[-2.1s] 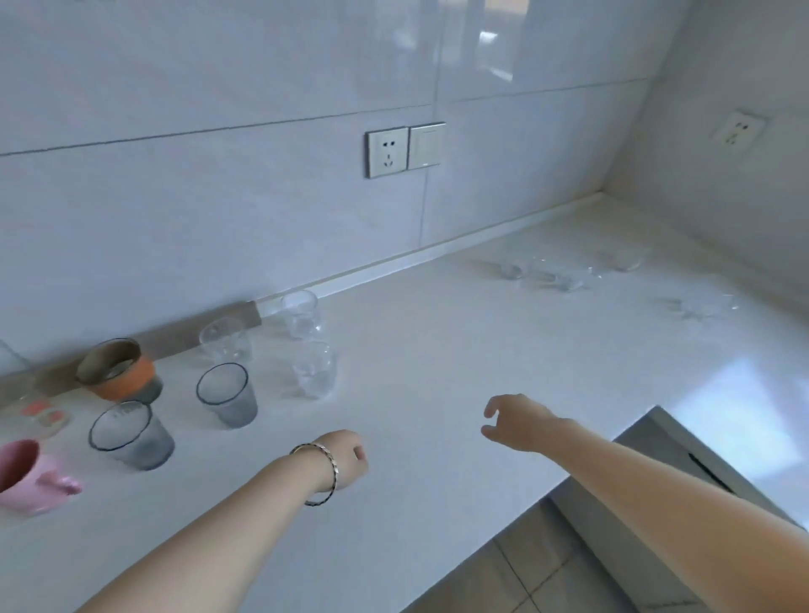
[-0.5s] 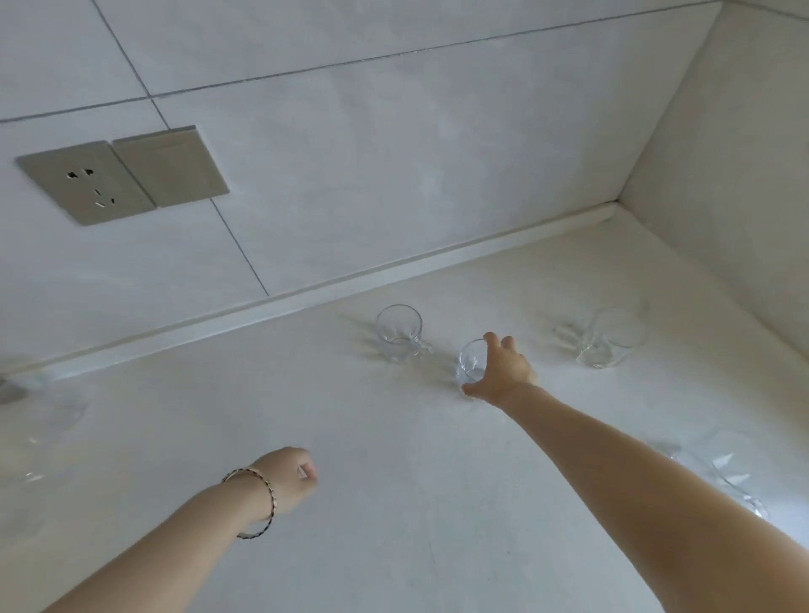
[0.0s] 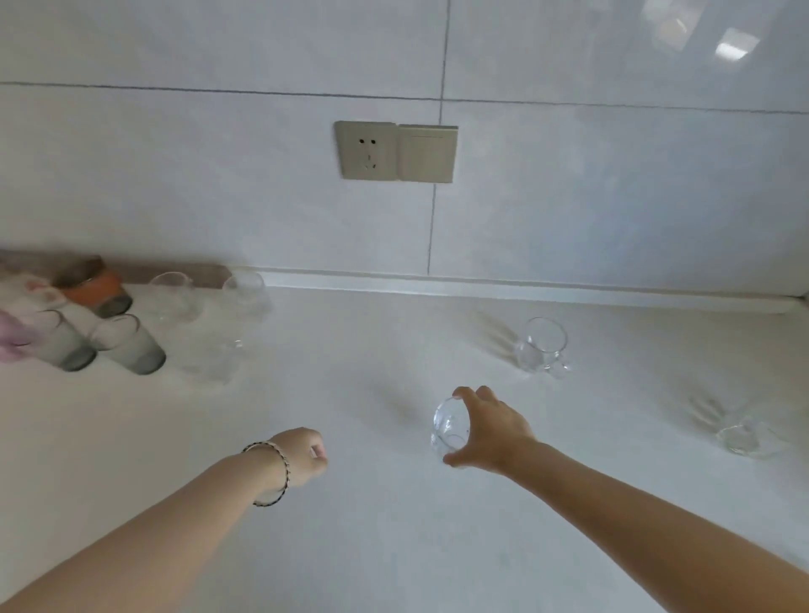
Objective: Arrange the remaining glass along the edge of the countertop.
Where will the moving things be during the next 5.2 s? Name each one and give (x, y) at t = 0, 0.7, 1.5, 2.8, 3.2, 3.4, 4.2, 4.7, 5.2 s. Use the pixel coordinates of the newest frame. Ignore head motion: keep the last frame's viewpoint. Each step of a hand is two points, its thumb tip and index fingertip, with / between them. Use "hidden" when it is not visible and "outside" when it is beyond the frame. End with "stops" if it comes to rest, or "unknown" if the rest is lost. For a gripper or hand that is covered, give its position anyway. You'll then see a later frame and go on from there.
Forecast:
clear glass mug: (454, 427) (44, 484) outside hidden hidden hidden hidden hidden outside
clear glass mug: outside outside outside outside outside outside outside outside (290, 550)
left hand: (320, 454)/(324, 460) outside outside (299, 557)/(324, 545) (500, 595)/(507, 579) (587, 557)/(588, 550) (650, 514)/(643, 510) (474, 552)/(474, 555) (122, 573)/(129, 585)
right hand: (442, 455)/(451, 391) outside/(42, 442) outside outside outside outside outside outside/(694, 567) (265, 600)/(290, 495)

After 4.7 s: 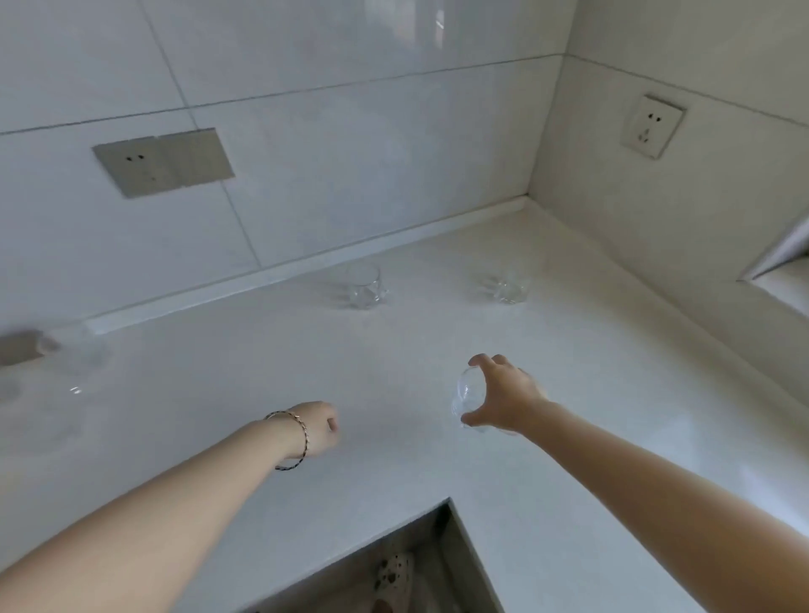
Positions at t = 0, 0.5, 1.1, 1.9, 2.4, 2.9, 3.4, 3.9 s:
clear glass mug: (474, 396) (176, 493) outside outside stops
clear glass mug: (364, 286) (364, 286) (364, 286) (364, 286) (364, 286) (364, 286) (360, 283) (271, 349)
left hand: (335, 429)/(338, 433) outside/(11, 609) outside outside (108, 457)/(125, 460) (266, 377)/(272, 385) (227, 382)/(231, 385) (138, 441)/(148, 448)
right hand: (460, 418)/(467, 362) (158, 536)/(159, 457) outside outside (260, 429)/(283, 413) (400, 329)/(409, 323) (346, 290)/(365, 262) (257, 367)/(270, 325)

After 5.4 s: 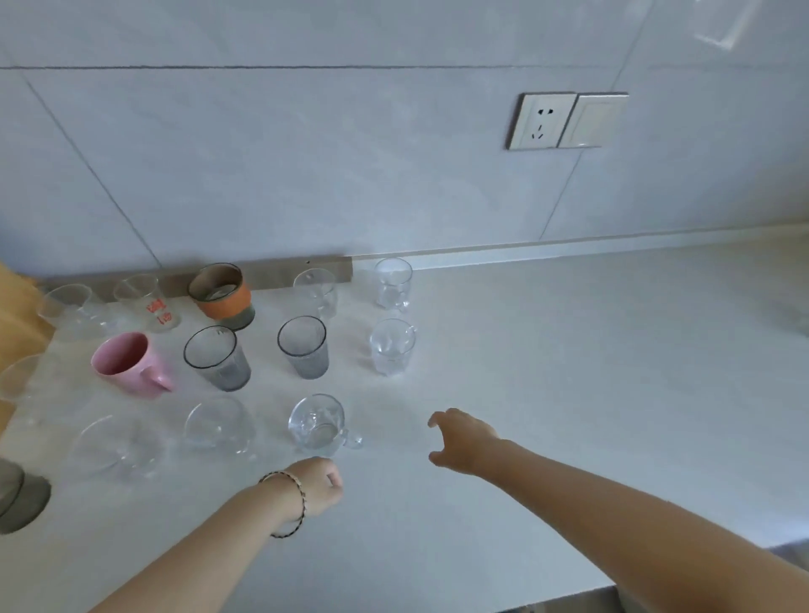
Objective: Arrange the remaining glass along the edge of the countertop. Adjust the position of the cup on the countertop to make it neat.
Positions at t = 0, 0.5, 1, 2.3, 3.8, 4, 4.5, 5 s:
tall faceted glass mug: outside outside outside (711, 348) (422, 413) stops
left hand: (339, 482)/(343, 484) (585, 412)/(588, 418) (706, 372)/(708, 375) (622, 392)/(615, 399) (258, 444)/(265, 446) (192, 404)/(203, 405) (48, 331)/(65, 316) (69, 322)/(67, 268)
right hand: (430, 451)/(429, 415) (755, 447)/(745, 432) outside (725, 348)/(707, 313) (373, 385)/(383, 358) (315, 366)/(309, 342) (172, 325)/(182, 313) (111, 302)/(138, 261)

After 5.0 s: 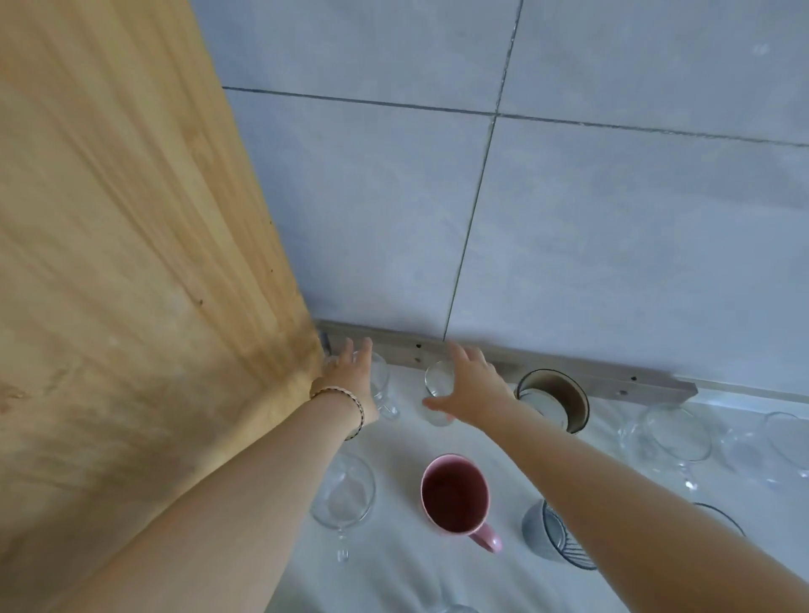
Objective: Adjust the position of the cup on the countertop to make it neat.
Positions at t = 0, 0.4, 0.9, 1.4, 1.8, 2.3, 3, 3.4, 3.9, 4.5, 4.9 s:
small glass with red print: (441, 387) (458, 400) (449, 387) (464, 388) (467, 388) (474, 387) (466, 392) stops
thin clear glass cup with handle: (666, 439) (666, 439) (666, 439) (666, 439) (666, 439) (666, 439) (662, 432) (640, 425) (636, 424) (647, 422) (644, 421)
clear paneled glass cup with handle: (771, 446) (771, 446) (771, 446) (771, 446) (771, 446) (771, 446) (771, 446) (771, 446) (771, 446) (764, 442) (735, 448)
left hand: (365, 405)/(365, 331) (391, 387)/(367, 340) (390, 390)/(369, 339) (480, 413)/(458, 353) (480, 401)/(462, 350) (489, 414)/(467, 349) (606, 418)/(581, 363) (596, 416)/(579, 365) (599, 418)/(580, 366) (673, 449)/(649, 392) (671, 447)/(647, 392)
right hand: (423, 398)/(445, 340) (440, 411)/(457, 361) (428, 396)/(461, 353) (514, 423)/(561, 361) (530, 413)/(589, 376) (532, 424)/(599, 375) (650, 456)/(686, 400) (638, 459)/(636, 380) (630, 453)/(639, 376) (762, 458)/(783, 406) (745, 480)/(730, 401)

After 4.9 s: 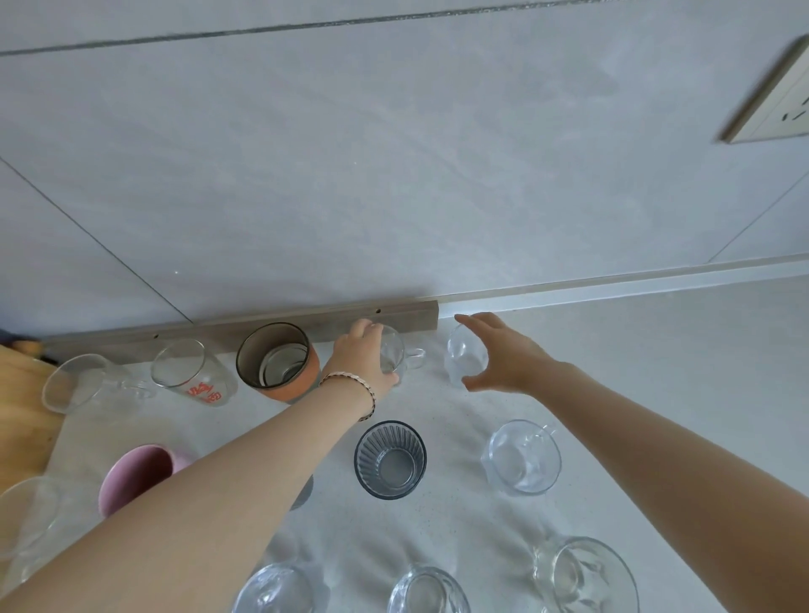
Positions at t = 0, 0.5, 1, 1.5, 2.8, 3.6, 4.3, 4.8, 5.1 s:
clear paneled glass cup with handle: (468, 353) (474, 350) (485, 351) stops
thin clear glass cup with handle: (28, 521) (28, 521) (28, 521) (48, 521) (26, 499) (44, 495) stops
pink ceramic mug: (139, 478) (139, 478) (139, 478) (149, 487) (146, 497) (153, 495) stops
ribbed gray tumbler: (391, 459) (391, 459) (391, 459) (391, 459) (391, 459) (375, 466) (383, 456) stops
clear paneled glass cup with handle: (522, 456) (522, 456) (522, 456) (522, 456) (522, 456) (522, 456) (522, 456) (481, 446) (489, 450)
left hand: (395, 371)/(381, 322) (394, 368)/(382, 321) (83, 521)/(80, 465) outside/(61, 474) (85, 474)/(52, 422) (268, 516)/(260, 426) (404, 486)/(377, 408) (400, 486)/(370, 409) (399, 489)/(368, 410)
right hand: (460, 382)/(454, 310) (455, 383)/(465, 304) (211, 512)/(222, 460) (117, 546)/(126, 454) (137, 508)/(176, 430) (340, 495)/(399, 425) (508, 494)/(547, 405) (456, 480)/(493, 409) (461, 487)/(504, 412)

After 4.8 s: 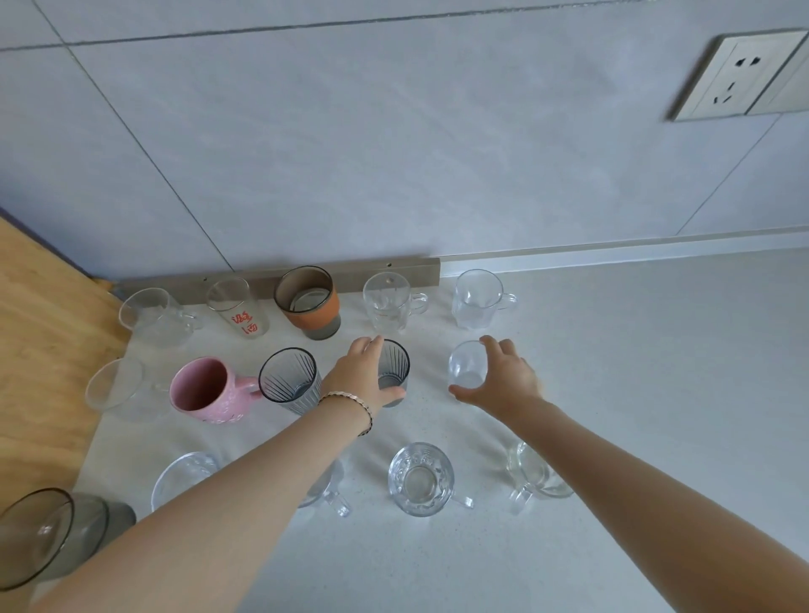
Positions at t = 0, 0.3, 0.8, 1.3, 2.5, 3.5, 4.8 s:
clear glass mug: (186, 482) (186, 482) (186, 482) (172, 496) (169, 496) (170, 493) (177, 496)
clear glass mug: (325, 484) (325, 484) (325, 484) (325, 484) (310, 467) (286, 482) (281, 487)
clear glass mug: (421, 478) (421, 478) (421, 478) (421, 478) (421, 478) (421, 478) (401, 468)
tall faceted glass mug: (537, 470) (537, 470) (537, 470) (537, 470) (537, 470) (537, 470) (549, 459)
dark smoky glass tumbler: (58, 536) (58, 536) (58, 536) (59, 532) (76, 490) stops
left hand: (403, 386)/(381, 331) (402, 388)/(379, 332) (187, 459)/(201, 430) (56, 565)/(50, 479) (197, 514)/(177, 435) (200, 510)/(193, 424) (410, 499)/(389, 433)
right hand: (448, 388)/(481, 339) (452, 392)/(490, 340) (262, 488)/(271, 446) (154, 528)/(190, 441) (254, 497)/(313, 419) (246, 532)/(294, 425) (482, 454)/(478, 413)

